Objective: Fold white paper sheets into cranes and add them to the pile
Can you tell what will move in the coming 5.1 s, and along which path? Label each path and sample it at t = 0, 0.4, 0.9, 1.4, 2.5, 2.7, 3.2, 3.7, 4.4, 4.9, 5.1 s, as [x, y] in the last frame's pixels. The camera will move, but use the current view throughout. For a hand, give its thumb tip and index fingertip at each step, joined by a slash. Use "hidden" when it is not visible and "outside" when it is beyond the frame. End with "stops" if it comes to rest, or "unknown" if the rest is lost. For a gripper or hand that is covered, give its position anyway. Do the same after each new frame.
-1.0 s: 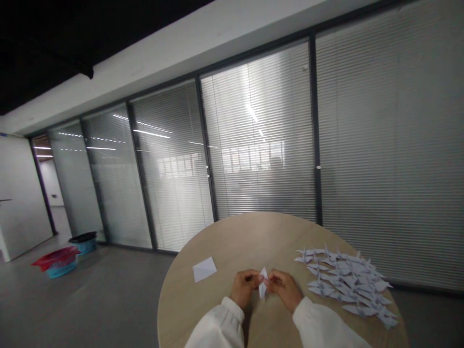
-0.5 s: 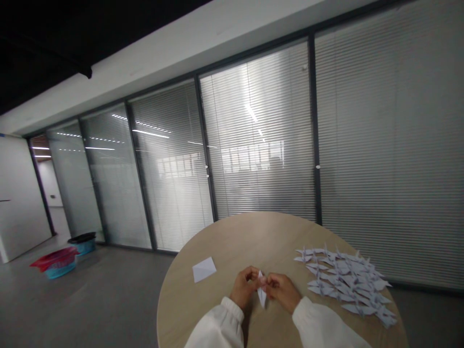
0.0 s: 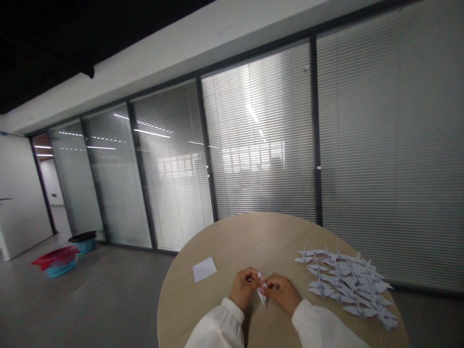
partly folded white paper crane: [262, 291] [261, 288] [262, 276] [262, 278] [259, 286] [262, 288] [262, 287] [263, 278] [266, 282] [261, 278] [263, 276]
left hand: [265, 279]/[262, 282] [258, 268]/[256, 284] [250, 263]/[256, 278] [258, 271]/[262, 275] [260, 273]/[261, 282] [262, 275]/[264, 286] [267, 283]/[265, 283] [264, 276]/[268, 273] [265, 278]/[262, 270] [262, 276]/[260, 276] [260, 273]/[258, 276]
right hand: [260, 288]/[264, 293] [260, 291]/[261, 293] [268, 277]/[264, 278] [270, 285]/[259, 276] [265, 288]/[260, 289] [267, 279]/[265, 285] [267, 277]/[267, 279] [265, 277]/[265, 285] [267, 276]/[270, 288] [264, 282]/[266, 292] [266, 276]/[267, 288]

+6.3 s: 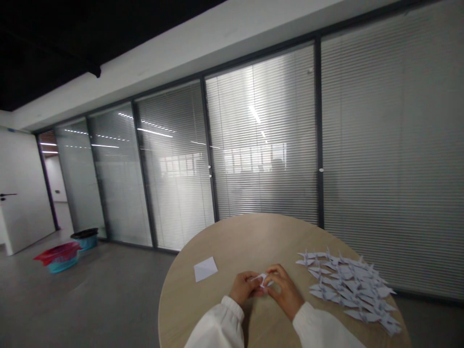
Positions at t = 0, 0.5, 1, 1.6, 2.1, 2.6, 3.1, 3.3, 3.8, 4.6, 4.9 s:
left hand: [263, 278]/[263, 280] [263, 278]/[265, 283] [265, 278]/[266, 284] [269, 288]/[268, 286] [266, 285]/[267, 275] [267, 282]/[265, 280] [266, 280]/[264, 284] [267, 281]/[265, 287] [266, 280]/[270, 287] [261, 273]/[265, 279] [263, 275]/[266, 281]
right hand: [267, 288]/[264, 286] [267, 284]/[265, 286] [269, 280]/[269, 282] [269, 282]/[275, 274] [270, 280]/[272, 269] [269, 276]/[267, 272] [268, 279]/[262, 274] [268, 279]/[263, 277] [268, 278]/[266, 279] [271, 277]/[263, 278] [270, 275]/[266, 271]

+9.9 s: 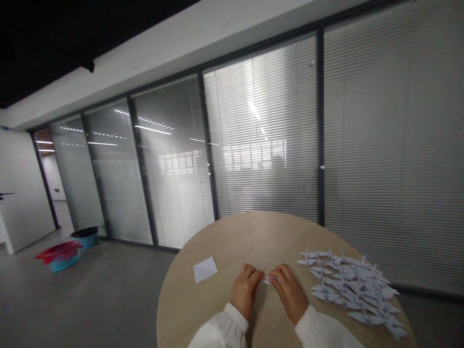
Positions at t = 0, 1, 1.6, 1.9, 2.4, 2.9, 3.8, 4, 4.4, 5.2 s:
left hand: [263, 279]/[267, 281] [264, 279]/[268, 283] [270, 288]/[273, 284] [267, 282]/[268, 277] [266, 282]/[267, 280] [267, 281]/[268, 284] [262, 274]/[263, 280] [263, 275]/[266, 279] [264, 276]/[267, 282] [266, 281]/[268, 285]

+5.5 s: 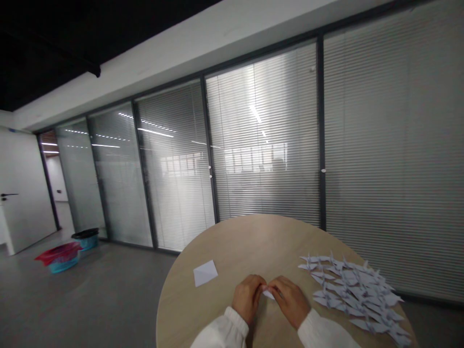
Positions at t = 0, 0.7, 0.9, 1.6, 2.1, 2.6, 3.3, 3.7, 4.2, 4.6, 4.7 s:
partly folded white paper crane: [268, 294] [269, 294] [269, 292] [263, 283] stops
left hand: [264, 285]/[268, 290] [264, 284]/[267, 291] [265, 283]/[267, 288] [270, 289]/[265, 279] [269, 288]/[267, 283] [269, 288]/[267, 282] [267, 291]/[268, 283] [269, 291]/[266, 281] [269, 288]/[266, 279] [271, 291]/[268, 282] [271, 291]/[268, 282]

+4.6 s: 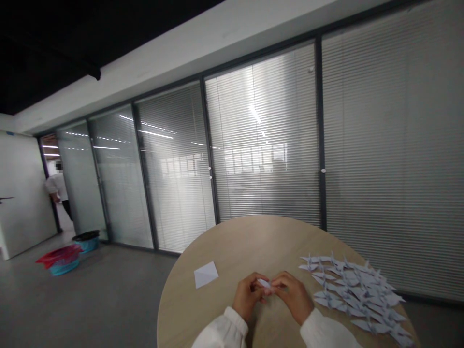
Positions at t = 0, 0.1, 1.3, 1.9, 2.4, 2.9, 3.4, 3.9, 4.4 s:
left hand: [272, 292]/[268, 283] [271, 292]/[269, 283] [267, 286]/[267, 283] [266, 283]/[268, 285] [263, 280]/[269, 286] [270, 292]/[267, 272] [269, 286]/[264, 274] [270, 289]/[265, 277] [270, 293]/[265, 276]

